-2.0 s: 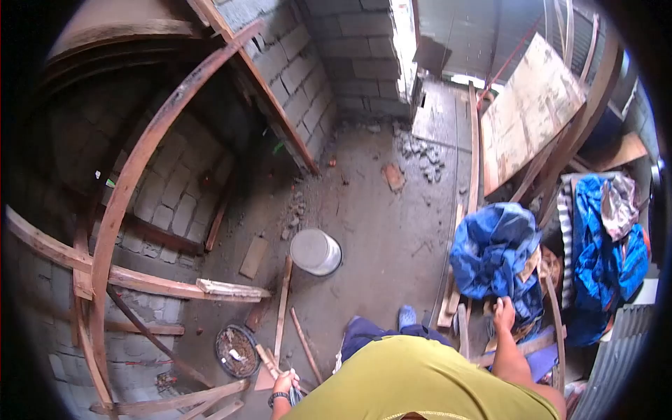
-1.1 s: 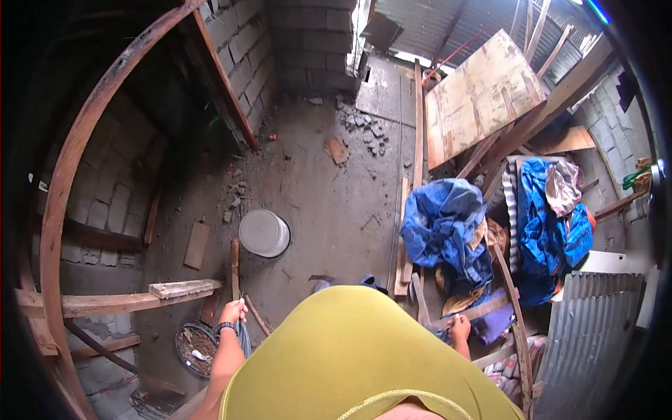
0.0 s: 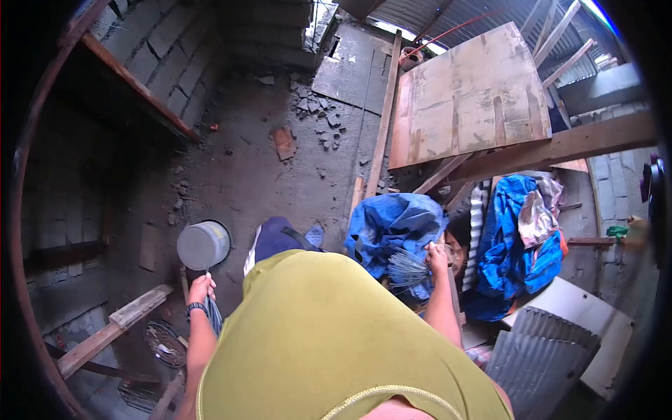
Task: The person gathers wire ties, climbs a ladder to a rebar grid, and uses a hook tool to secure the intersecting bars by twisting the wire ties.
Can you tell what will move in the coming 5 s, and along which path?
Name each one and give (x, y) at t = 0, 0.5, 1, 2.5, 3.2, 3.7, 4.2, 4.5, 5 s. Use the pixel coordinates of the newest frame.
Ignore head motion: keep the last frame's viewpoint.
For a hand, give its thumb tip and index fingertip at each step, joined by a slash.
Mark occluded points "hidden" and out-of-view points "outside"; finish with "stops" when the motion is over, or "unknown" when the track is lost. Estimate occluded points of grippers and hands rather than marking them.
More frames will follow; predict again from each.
bundle of gray wire ties: (411, 268) (419, 224) (424, 180) hidden (449, 37) outside outside outside outside
bundle of gray wire ties: (212, 310) (224, 229) (249, 77) outside (359, 5) (351, 38) (341, 5) outside outside
left hand: (207, 272)/(212, 285) (230, 186)/(228, 204) (259, 48)/(251, 64) outside outside/(355, 5) (333, 31)/(339, 34) (329, 1)/(333, 4) outside outside
right hand: (431, 241)/(426, 248) (421, 246)/(416, 254) (444, 171)/(438, 177) (457, 68)/(455, 72) (451, 30)/(450, 34) outside outside outside outside

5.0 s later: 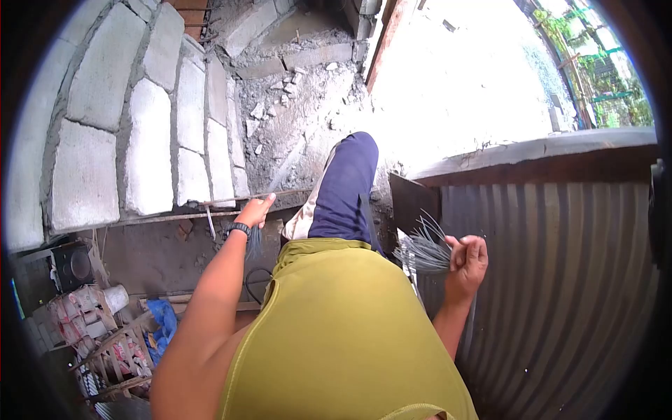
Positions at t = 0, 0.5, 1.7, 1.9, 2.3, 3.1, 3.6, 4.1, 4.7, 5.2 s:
bundle of gray wire ties: (432, 249) (417, 137) outside outside outside outside outside outside outside outside
bundle of gray wire ties: (254, 239) (264, 151) hidden hidden hidden hidden hidden hidden (225, 75) (223, 30)
left hand: (272, 194)/(262, 214) (282, 118)/(273, 143) (274, 138)/(273, 147) (276, 118)/(283, 135) (229, 116)/(249, 126) outside outside outside/(256, 4) (178, 86)/(198, 83) (184, 36)/(205, 37)
right hand: (479, 241)/(464, 242) (458, 124)/(448, 126) outside outside outside outside outside outside outside outside

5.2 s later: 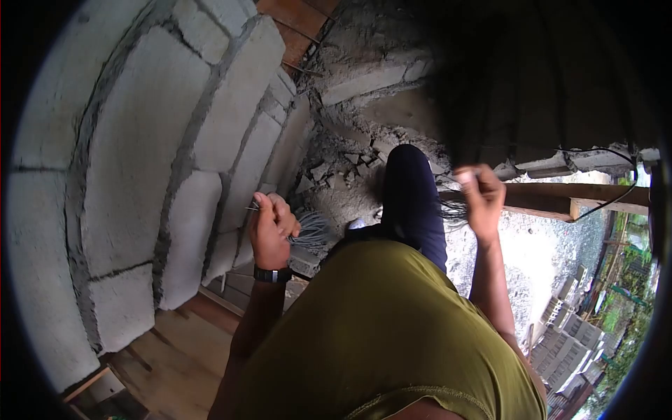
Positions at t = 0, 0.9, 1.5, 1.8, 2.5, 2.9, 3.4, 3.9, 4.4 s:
bundle of gray wire ties: (307, 230) outside outside outside outside hidden hidden hidden hidden
left hand: (253, 194)/(281, 214) outside unknown
right hand: (461, 172)/(458, 177) outside unknown

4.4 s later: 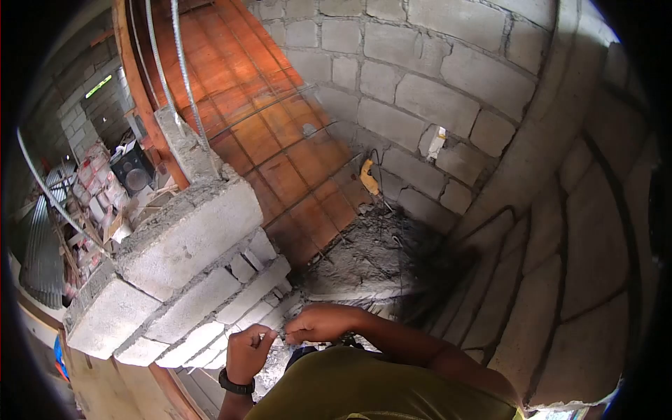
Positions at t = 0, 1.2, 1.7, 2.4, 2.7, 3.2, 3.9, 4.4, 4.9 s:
bundle of gray wire ties: hidden (312, 299) (392, 293) (380, 342) (402, 317) (443, 222) (420, 162) (417, 129) (405, 84)
bundle of gray wire ties: hidden (289, 318) (244, 327) hidden hidden hidden hidden hidden (325, 143)
left hand: (273, 333)/(268, 340) (265, 271)/(284, 287) (242, 298)/(245, 316) (269, 323)/(263, 332) (274, 320)/(267, 330) (277, 291)/(273, 309) (305, 230)/(300, 248) (325, 190)/(319, 205) (313, 132)/(320, 150)
right hand: (293, 342)/(303, 339) (294, 272)/(302, 287) (425, 264)/(413, 280) (419, 314)/(406, 329) (441, 297)/(427, 310) (458, 206)/(452, 215) (440, 130)/(441, 146) (432, 105)/(436, 114) (399, 73)/(410, 74)

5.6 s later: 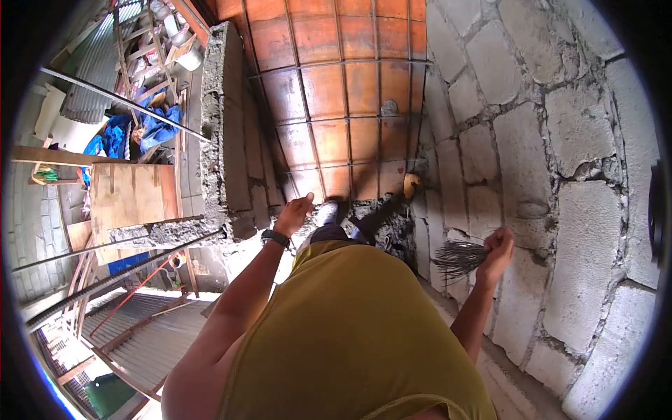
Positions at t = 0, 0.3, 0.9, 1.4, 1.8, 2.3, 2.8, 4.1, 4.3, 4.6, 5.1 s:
bundle of gray wire ties: (462, 257) (486, 231) (518, 237) (515, 222) (509, 213) (511, 208) (508, 210) (513, 214) stops
bundle of gray wire ties: (308, 220) (302, 215) (292, 205) (288, 208) (287, 207) (289, 209) (291, 204) (284, 198) (304, 161) (345, 158) (358, 180)
left hand: (311, 194)/(305, 215) (300, 193)/(303, 185) (299, 167)/(292, 185) (289, 173)/(285, 191) (289, 179)/(286, 191) (295, 169)/(288, 188) (298, 166)/(290, 184) (293, 173)/(294, 168) (287, 122)/(294, 146) (320, 88)/(330, 122) (316, 116)/(317, 81)
right hand: (510, 231)/(498, 238) (520, 247)/(513, 246) (555, 238)/(548, 237) (553, 216)/(550, 217) (551, 216)/(549, 214) (547, 216)/(546, 219) (541, 201)/(550, 211) (506, 198)/(511, 207) (483, 213)/(504, 224) (334, 164)/(352, 135) (351, 150)/(356, 154)

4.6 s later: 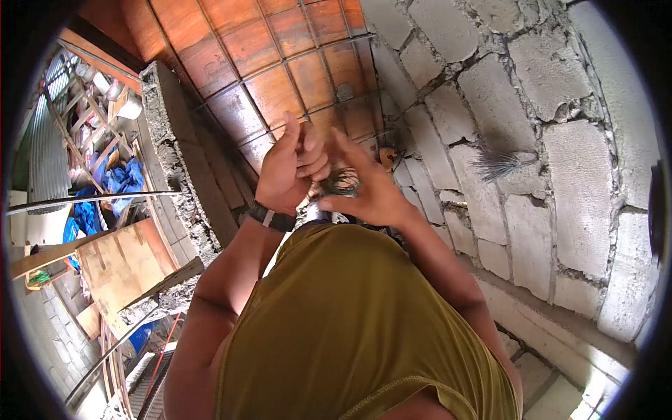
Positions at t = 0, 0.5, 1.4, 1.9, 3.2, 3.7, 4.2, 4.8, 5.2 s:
bundle of gray wire ties: (336, 181) (354, 194) (420, 231) (464, 254) (517, 271) (529, 272) (495, 260) (466, 234) (451, 247)
left hand: (284, 112)/(308, 147) (292, 149)/(282, 110) (375, 190)/(367, 183) (435, 258)/(423, 264) (466, 295)/(470, 318) (493, 304)/(478, 329) (497, 279)/(491, 294) (467, 241)/(459, 210) (446, 254)/(442, 228)
right hand: (326, 190)/(334, 152) (338, 167)/(341, 167) (417, 214)/(415, 207) (461, 262)/(457, 254) (493, 288)/(493, 281) (504, 281)/(501, 273) (467, 247)/(460, 242) (465, 224)/(463, 217) (438, 241)/(425, 224)

